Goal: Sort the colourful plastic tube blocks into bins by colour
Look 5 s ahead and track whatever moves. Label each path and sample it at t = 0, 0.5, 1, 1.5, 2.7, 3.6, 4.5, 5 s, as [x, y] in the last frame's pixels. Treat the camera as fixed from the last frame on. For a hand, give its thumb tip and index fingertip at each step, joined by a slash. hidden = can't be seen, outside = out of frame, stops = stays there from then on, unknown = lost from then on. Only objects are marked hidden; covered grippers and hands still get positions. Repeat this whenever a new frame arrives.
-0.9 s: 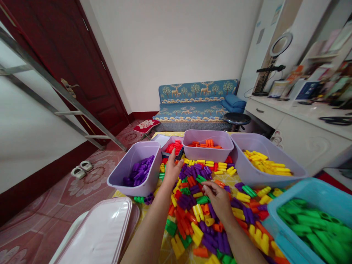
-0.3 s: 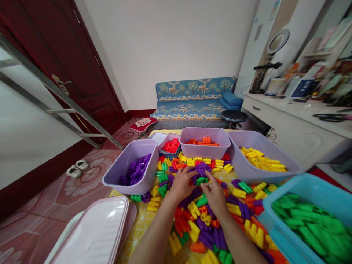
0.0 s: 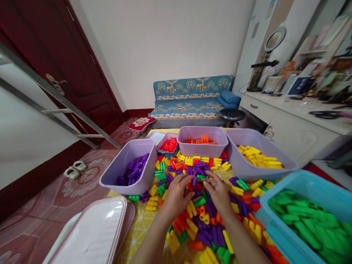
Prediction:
pile of mixed colourful tube blocks: [202, 216] [209, 219] [199, 204] [201, 193] [196, 196] stops
yellow tube block: hidden hidden hidden [216, 174] [268, 142] hidden hidden hidden
yellow tube block: hidden hidden hidden hidden [192, 176] [199, 184] hidden hidden
purple tube block: hidden hidden hidden hidden hidden hidden [194, 172] [184, 173]
left hand: [192, 193]/[195, 176] outside/[199, 212] [196, 231]/[196, 192] [198, 187]/[194, 170] [190, 174]/[193, 175] [193, 176]/[197, 176] [193, 183]/[195, 167] [188, 172]/[188, 169]
right hand: [205, 180]/[206, 172] [222, 238]/[227, 208] [200, 212]/[204, 190] [214, 175]/[212, 165] [231, 163]/[230, 156] [200, 183]/[201, 185] [202, 183]/[198, 171] [201, 180]/[200, 175]

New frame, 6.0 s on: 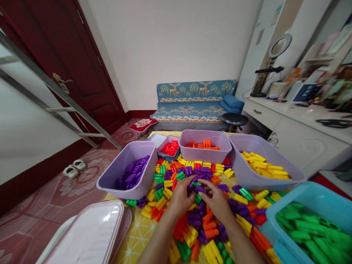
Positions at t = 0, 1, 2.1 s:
left hand: [192, 194]/[196, 177] [199, 189]/[197, 175] [197, 187]/[199, 181]
right hand: [201, 193]/[198, 180] [199, 190]/[198, 184] [205, 187]/[207, 179]

